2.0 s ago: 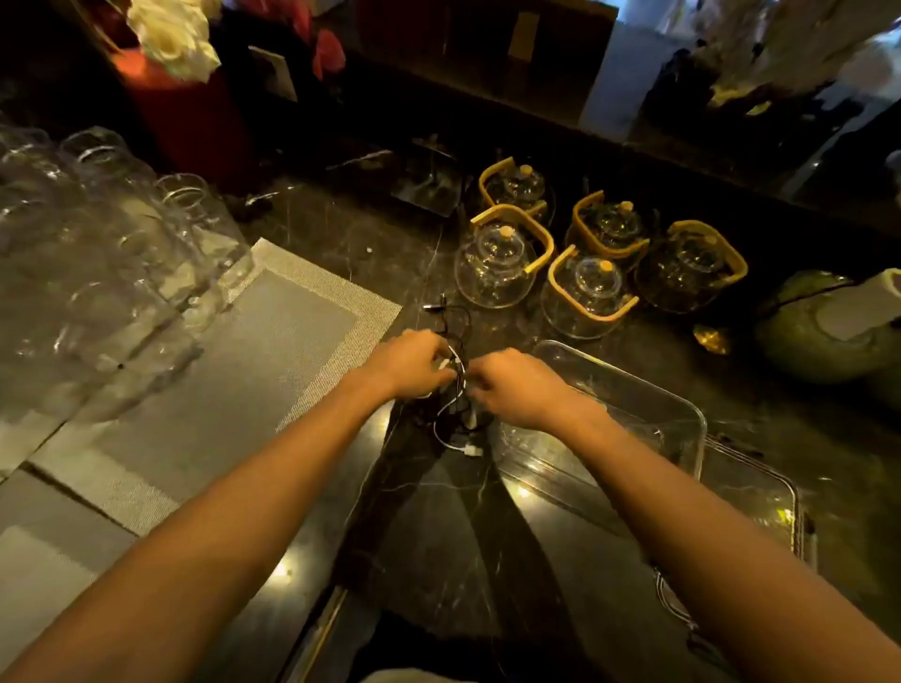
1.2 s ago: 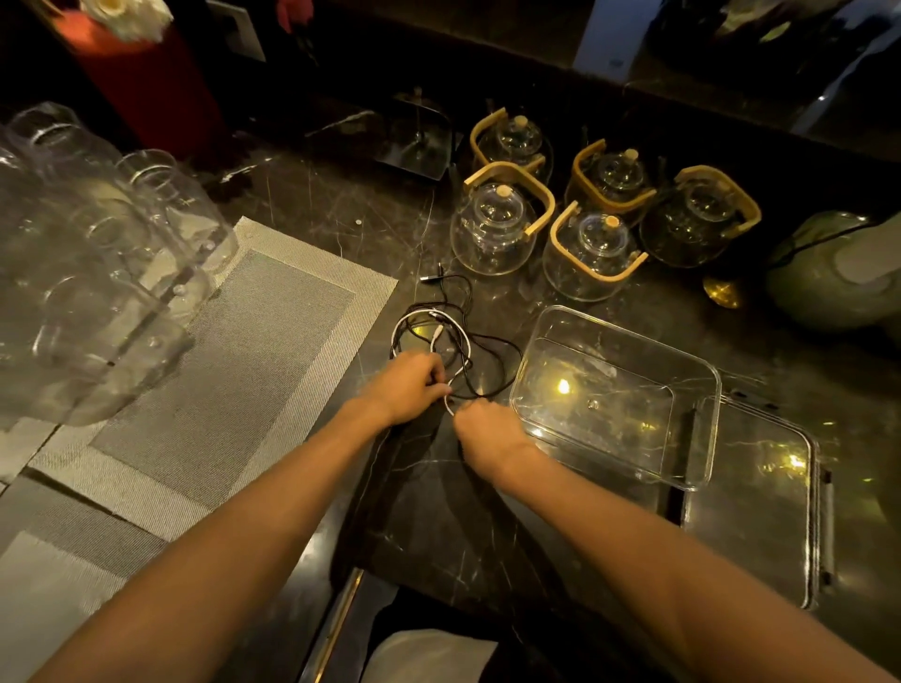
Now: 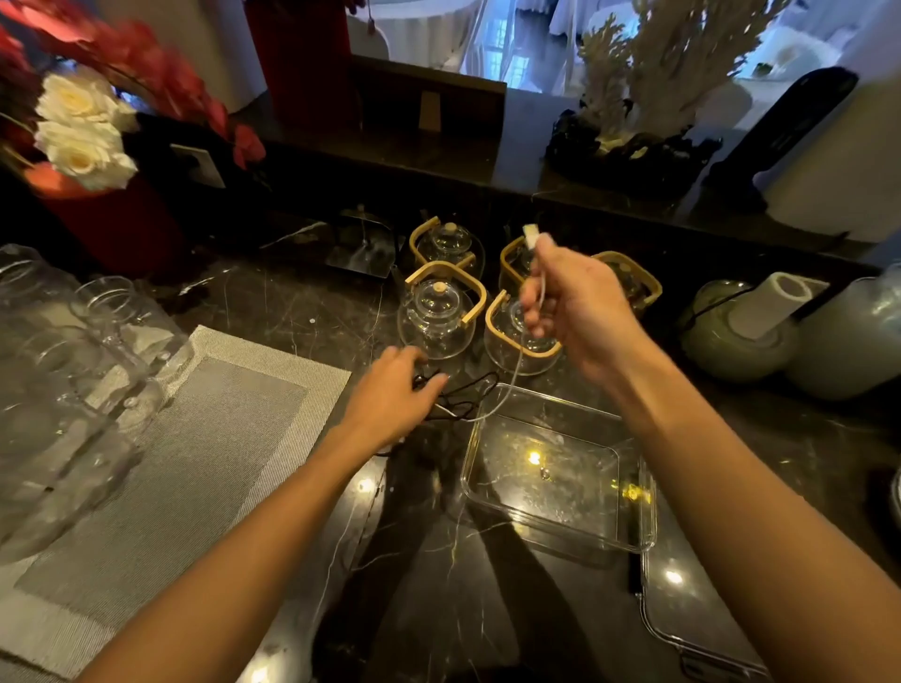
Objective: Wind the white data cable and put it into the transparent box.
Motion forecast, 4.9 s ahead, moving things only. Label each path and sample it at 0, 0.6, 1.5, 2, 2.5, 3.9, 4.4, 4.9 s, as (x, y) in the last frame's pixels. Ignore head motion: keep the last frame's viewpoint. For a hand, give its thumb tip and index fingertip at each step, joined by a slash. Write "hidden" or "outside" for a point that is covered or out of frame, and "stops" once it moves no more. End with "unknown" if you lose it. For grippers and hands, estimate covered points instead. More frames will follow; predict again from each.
white data cable: (510, 383) (508, 328) (537, 329) (579, 392) (568, 402) (542, 399) (547, 424) (565, 396)
left hand: (446, 377)/(430, 364) (492, 214)/(534, 227) (504, 219)/(558, 239) (589, 286)/(630, 294) (572, 307)/(603, 291) (550, 322)/(581, 339) (568, 373)/(595, 412) (568, 375)/(589, 402)
right hand: (539, 242)/(527, 274) (501, 357)/(492, 372) (548, 371)/(542, 352) (584, 398)/(581, 430) (570, 406)/(589, 441) (561, 427)/(590, 464) (584, 378)/(580, 400) (582, 413)/(573, 406)

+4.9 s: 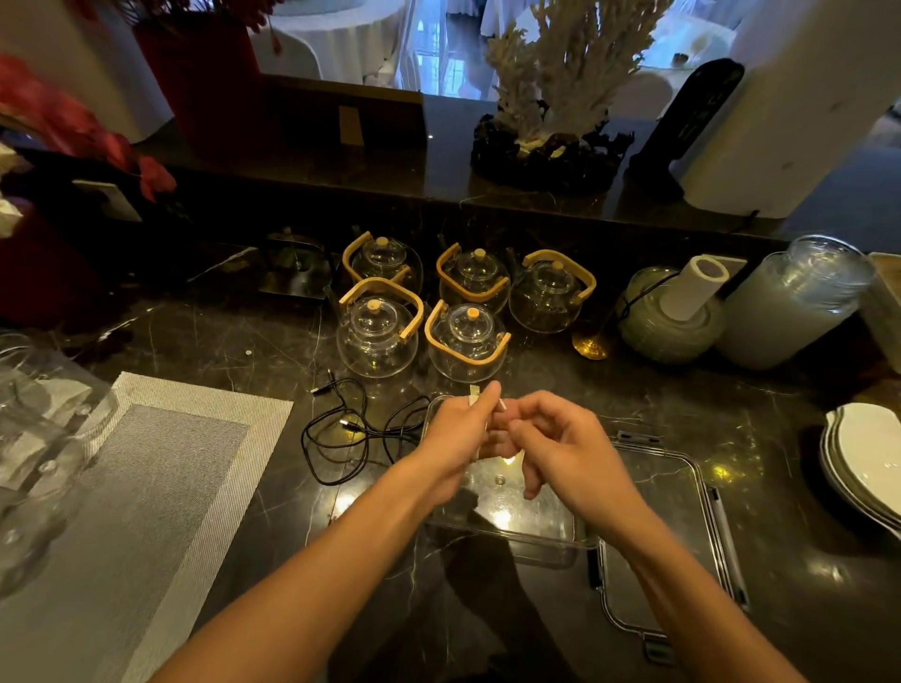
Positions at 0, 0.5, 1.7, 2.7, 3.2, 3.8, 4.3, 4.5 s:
white data cable: (496, 407) (481, 428) (494, 422) (520, 414) (519, 430) (522, 441) (522, 443) (516, 437)
left hand: (498, 385)/(523, 409) (487, 369)/(498, 388) (486, 376)/(492, 403) (495, 371)/(501, 396) (502, 380)/(508, 418) (511, 412)/(509, 440) (516, 422)/(506, 451) (510, 406)/(498, 436)
right hand: (510, 424)/(500, 418) (491, 477)/(476, 477) (510, 438)/(500, 448) (542, 429)/(525, 423) (513, 445)/(499, 441) (527, 421)/(526, 415) (541, 439)/(534, 444) (517, 450)/(503, 450)

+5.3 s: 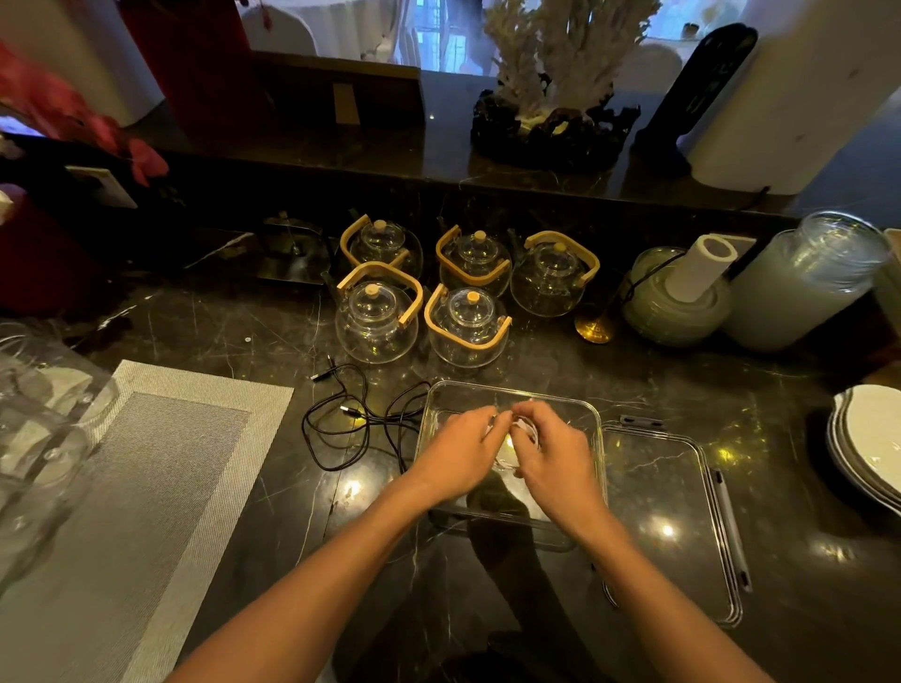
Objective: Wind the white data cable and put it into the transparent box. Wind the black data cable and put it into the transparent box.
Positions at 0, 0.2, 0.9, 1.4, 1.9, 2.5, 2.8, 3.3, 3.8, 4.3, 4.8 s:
white data cable: (520, 431) (501, 435) (501, 430) (486, 430) (484, 436) (465, 442) stops
black data cable: (390, 420) (390, 420) (390, 420) (390, 420) (390, 420) (390, 420) (374, 422) (370, 433) (370, 436) (361, 383) (376, 393)
left hand: (510, 414)/(503, 442) (500, 422)/(490, 450) (494, 441)/(478, 417) (463, 429)/(469, 412) (453, 430)/(467, 416) (375, 392)/(371, 377) (357, 435)/(358, 413) (350, 442)/(351, 447) (339, 401)/(343, 414) (354, 347)/(375, 378) (359, 399)/(381, 415)
right hand: (517, 427)/(509, 410) (509, 435)/(503, 413) (509, 440)/(503, 437) (485, 435)/(485, 430) (496, 442)/(505, 447) (442, 381)/(445, 389) (390, 401)/(386, 384) (366, 406)/(375, 403) (365, 390)/(370, 395) (387, 288)/(380, 298) (546, 79)/(536, 78)

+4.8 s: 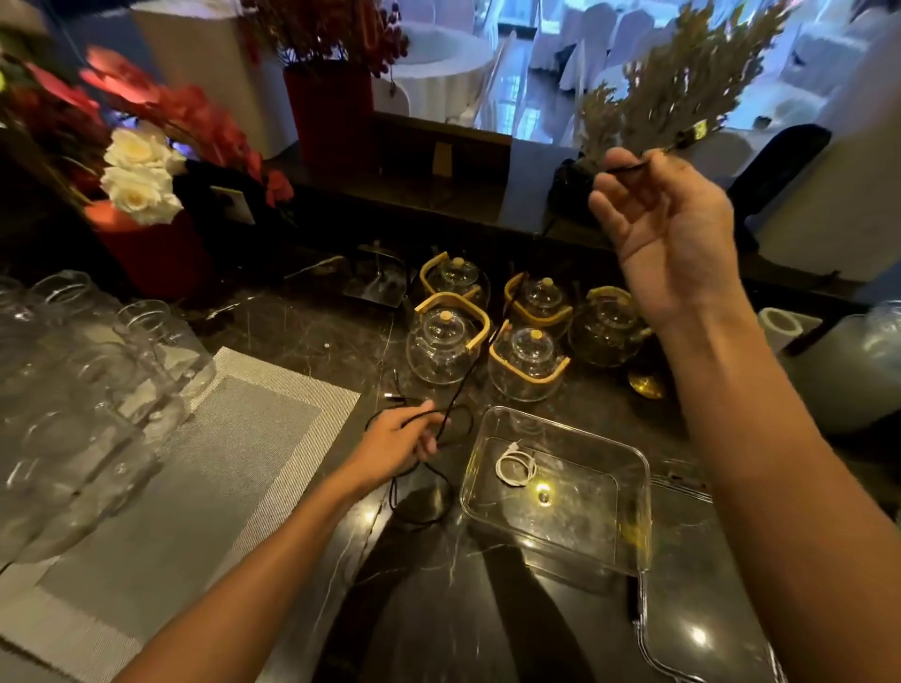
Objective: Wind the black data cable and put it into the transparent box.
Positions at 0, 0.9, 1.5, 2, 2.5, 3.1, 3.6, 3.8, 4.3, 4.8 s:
black data cable: (458, 394) (556, 495) (568, 522) (579, 544) (521, 462) (499, 496) (565, 492) (523, 421) (509, 469) (535, 431)
left hand: (430, 404)/(446, 424) (416, 452)/(420, 476) (548, 356)/(565, 391) (542, 354)/(575, 379) (541, 335)/(588, 352) (558, 426)/(595, 480) (541, 393)/(585, 436) (528, 349)/(574, 364) (565, 404)/(583, 469) (553, 372)/(565, 383)
right hand: (647, 157)/(639, 156) (697, 276)/(691, 278) (543, 393)/(529, 405) (538, 427)/(535, 448) (518, 461)/(555, 528) (560, 446)/(576, 473) (535, 430)/(520, 457) (527, 457)/(548, 520) (562, 417)/(573, 443) (542, 439)/(525, 465)

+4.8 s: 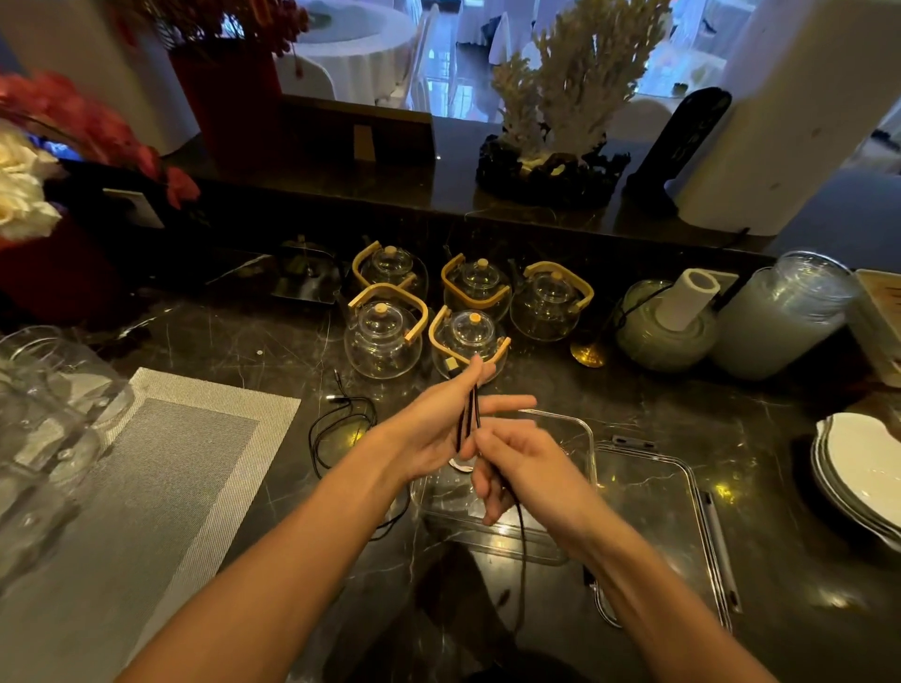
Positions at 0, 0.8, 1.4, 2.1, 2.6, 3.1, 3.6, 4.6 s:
black data cable: (470, 420) (470, 465) (470, 431) (492, 450) (476, 467) (489, 447) (492, 431) (494, 454)
left hand: (483, 357)/(500, 366) (508, 410)/(533, 463) (477, 370)/(488, 380) (506, 404)/(482, 433) (512, 400)/(505, 436) (488, 391)/(474, 422) (472, 374)/(481, 402) (503, 402)/(506, 428)
right hand: (476, 428)/(461, 456) (510, 401)/(520, 422) (481, 464)/(498, 526) (499, 456)/(492, 459) (495, 448)/(486, 458) (499, 448)/(500, 460) (586, 443)/(558, 426) (501, 441)/(510, 419)

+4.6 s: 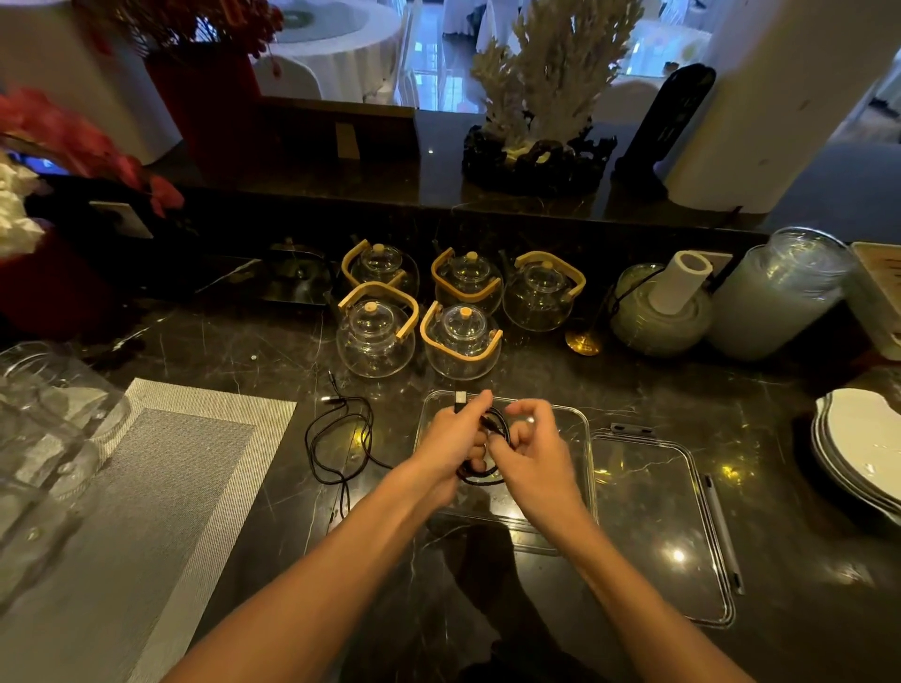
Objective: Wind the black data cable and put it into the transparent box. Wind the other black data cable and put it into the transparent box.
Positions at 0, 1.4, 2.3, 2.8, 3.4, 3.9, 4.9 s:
black data cable: (486, 448) (484, 439) (502, 458) (513, 454) (525, 453) (520, 450) (514, 439)
left hand: (493, 396)/(497, 421) (490, 396)/(490, 430) (514, 420)/(509, 445) (507, 445)/(520, 448) (504, 446)/(506, 435) (496, 447)/(511, 446) (334, 414)/(318, 399)
right hand: (492, 435)/(500, 413) (500, 442)/(489, 429) (523, 433)/(519, 440) (534, 447)/(528, 453) (532, 458)/(533, 452) (533, 460)/(530, 459) (362, 388)/(362, 383)

